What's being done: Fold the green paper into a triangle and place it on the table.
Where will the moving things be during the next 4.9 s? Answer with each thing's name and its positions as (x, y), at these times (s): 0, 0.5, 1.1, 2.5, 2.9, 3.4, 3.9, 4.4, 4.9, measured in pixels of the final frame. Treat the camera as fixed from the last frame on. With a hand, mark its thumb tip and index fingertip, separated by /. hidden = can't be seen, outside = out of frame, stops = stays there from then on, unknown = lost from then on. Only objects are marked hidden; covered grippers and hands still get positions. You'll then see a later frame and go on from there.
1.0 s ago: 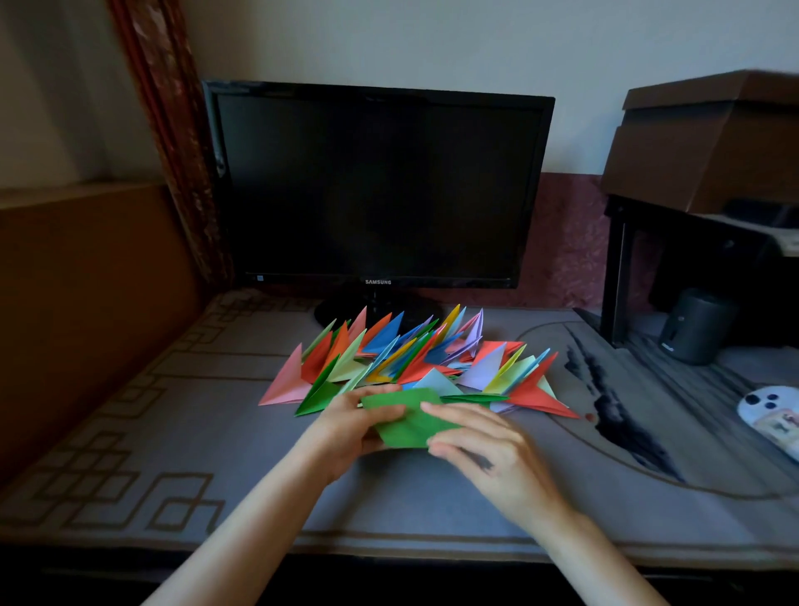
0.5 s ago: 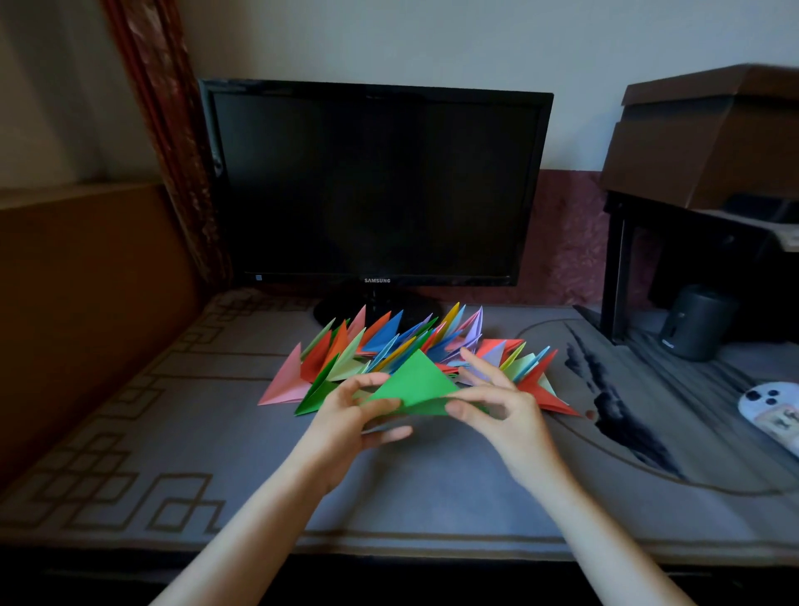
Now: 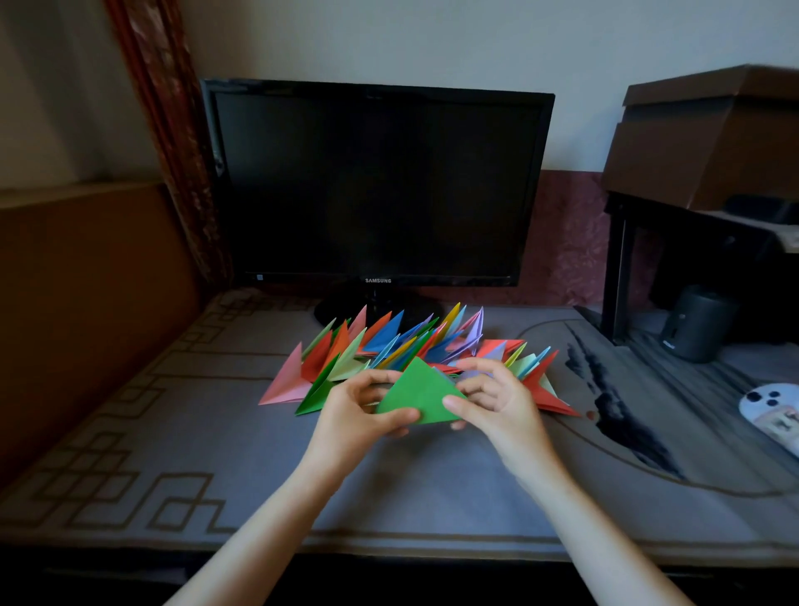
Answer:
green folded paper: (419, 392) (421, 405) (428, 405) (406, 413) (417, 385) (419, 392) (414, 424) (427, 418) (429, 426)
left hand: (418, 418)/(407, 382) (422, 435)/(413, 415) (385, 425)/(373, 412) (403, 414)/(408, 399) (410, 401)/(419, 396) (405, 405)/(405, 395) (412, 399)/(421, 388) (408, 427)/(407, 403) (413, 426)/(418, 414)
right hand: (442, 402)/(451, 370) (422, 425)/(434, 415) (440, 429)/(445, 418) (444, 422)/(421, 396) (431, 408)/(432, 409) (418, 426)/(424, 405) (420, 399)/(422, 382) (447, 414)/(441, 405) (439, 417)/(435, 421)

